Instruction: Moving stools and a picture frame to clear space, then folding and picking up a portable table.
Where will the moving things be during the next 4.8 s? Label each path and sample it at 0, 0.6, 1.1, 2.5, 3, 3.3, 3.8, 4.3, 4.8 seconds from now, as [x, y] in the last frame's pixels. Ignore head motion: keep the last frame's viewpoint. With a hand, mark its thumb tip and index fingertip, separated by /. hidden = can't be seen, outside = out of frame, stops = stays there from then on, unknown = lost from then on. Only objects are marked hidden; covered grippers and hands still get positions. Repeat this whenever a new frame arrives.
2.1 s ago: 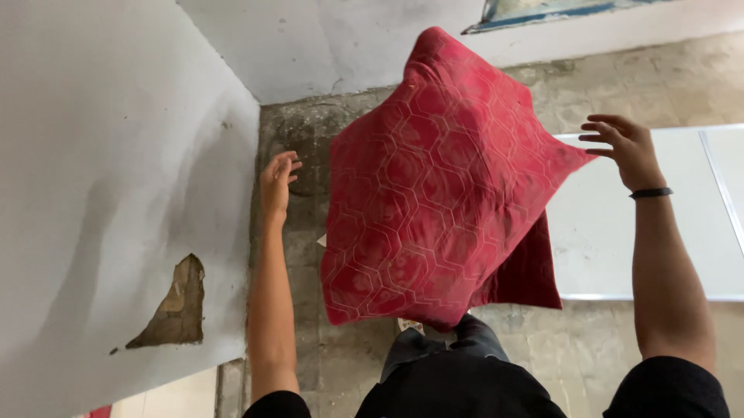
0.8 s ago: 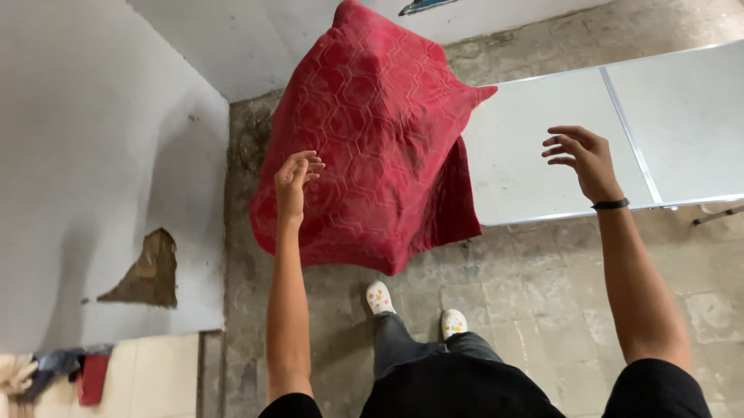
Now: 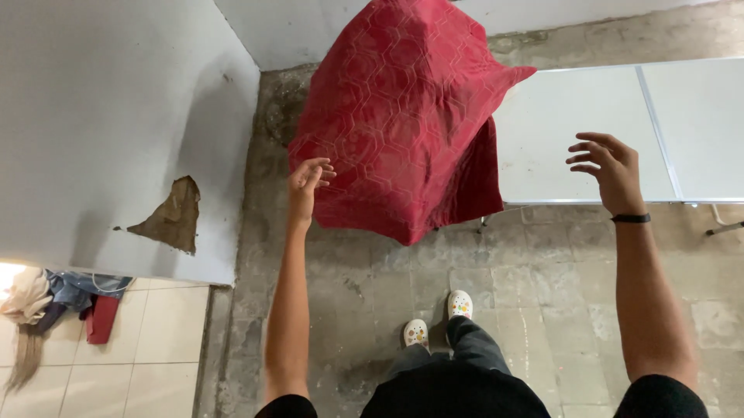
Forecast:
left hand: [320, 165]/[329, 159] [319, 180]/[329, 174] [345, 170]/[354, 164] [518, 132]/[528, 130] [592, 134]/[600, 130] [611, 128]/[617, 125] [624, 80]/[630, 79] [654, 39]/[660, 39] [717, 24]/[719, 24]
right hand: [590, 142]/[579, 135] [610, 165]/[599, 155] [620, 150]/[608, 143] outside outside outside outside outside outside

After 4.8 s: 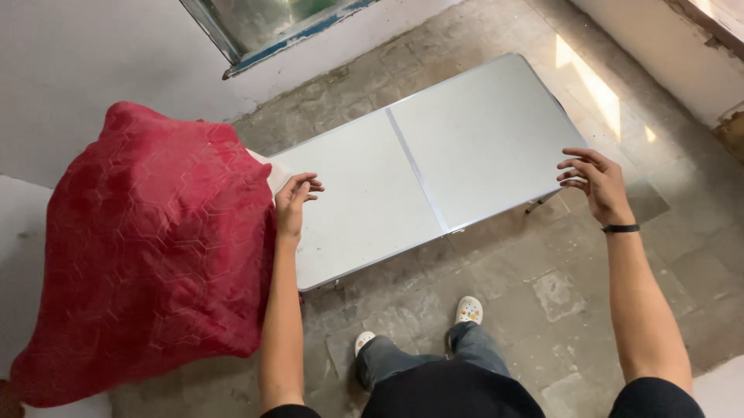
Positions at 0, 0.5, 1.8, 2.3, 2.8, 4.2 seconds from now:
left hand: [309, 184]/[317, 178] [319, 179]/[326, 174] [427, 137]/[429, 133] [406, 183]/[406, 176] [383, 190]/[385, 183] [552, 86]/[554, 83]
right hand: [578, 162]/[568, 153] [578, 121]/[568, 113] [652, 57]/[637, 54] [630, 56]/[614, 53] [621, 85]/[607, 79] [729, 42]/[713, 40]

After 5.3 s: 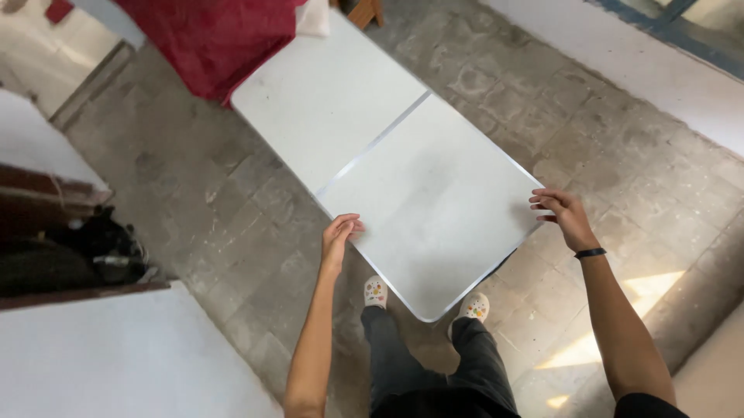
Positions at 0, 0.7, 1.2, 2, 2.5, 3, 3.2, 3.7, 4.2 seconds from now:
white folding table: [378, 144] [378, 144] [378, 144] [378, 144] [378, 144] [363, 135] [364, 135] [337, 120] [313, 104]
left hand: [349, 226]/[357, 221] [371, 280]/[377, 275] [387, 281]/[380, 284] [388, 280]/[384, 286] [372, 277]/[369, 280] [364, 289]/[368, 286] [358, 290]/[350, 287] [255, 259]/[254, 248] [125, 203]/[140, 208]
right hand: [547, 200]/[536, 196] [534, 208]/[527, 206] [513, 172]/[517, 161] [505, 159]/[510, 164] [513, 145]/[519, 146] [531, 129]/[525, 132] [538, 124]/[529, 129] [504, 74]/[496, 74] [435, 9]/[433, 20]

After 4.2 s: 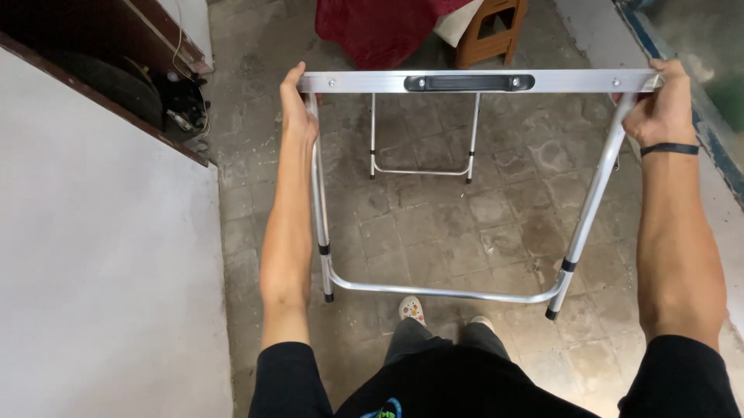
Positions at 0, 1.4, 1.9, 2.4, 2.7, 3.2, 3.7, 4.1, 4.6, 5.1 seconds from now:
white folding table: [465, 84] outside outside outside outside outside [426, 0] [421, 17] [422, 23] [430, 28]
left hand: [299, 66]/[303, 77] outside outside outside [321, 4]/[325, 13] [333, 10]/[333, 13] [348, 10]/[342, 0] [348, 3]/outside outside outside
right hand: [656, 63]/[644, 72] outside outside outside [524, 1]/outside [497, 14]/outside [495, 10]/outside [497, 17]/[528, 5] [504, 46]/[532, 30] [454, 142]/[469, 145]

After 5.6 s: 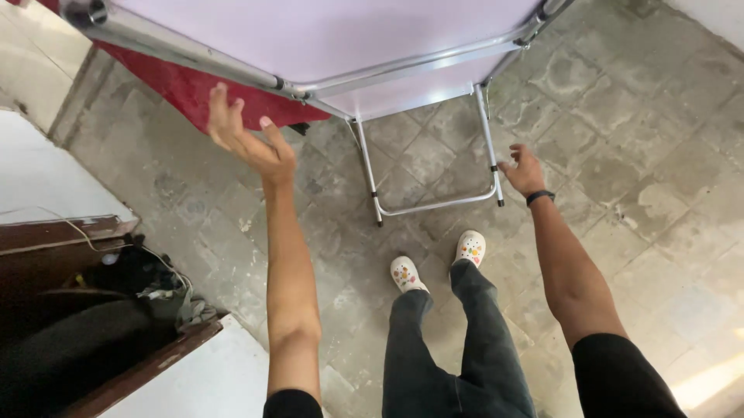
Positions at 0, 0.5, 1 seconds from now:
white folding table: [407, 60] [407, 60] [376, 68]
left hand: [264, 116]/[242, 96] [337, 184]/[332, 181] [358, 186]/[345, 182]
right hand: [497, 164]/[511, 146] [484, 154]/[496, 142] [469, 155]/[477, 139]

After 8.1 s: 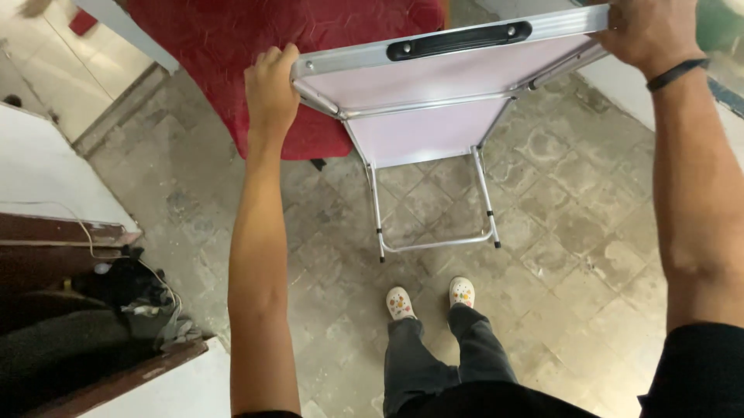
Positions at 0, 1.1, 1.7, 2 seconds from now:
white folding table: [428, 104] [443, 177] [442, 206] [445, 222]
left hand: [289, 72]/[295, 57] [301, 227]/[310, 212] [334, 301]/[325, 262] [348, 296]/[334, 279]
right hand: [603, 31]/[609, 8] [593, 167]/[611, 164] [565, 242]/[572, 262] [554, 275]/[557, 287]

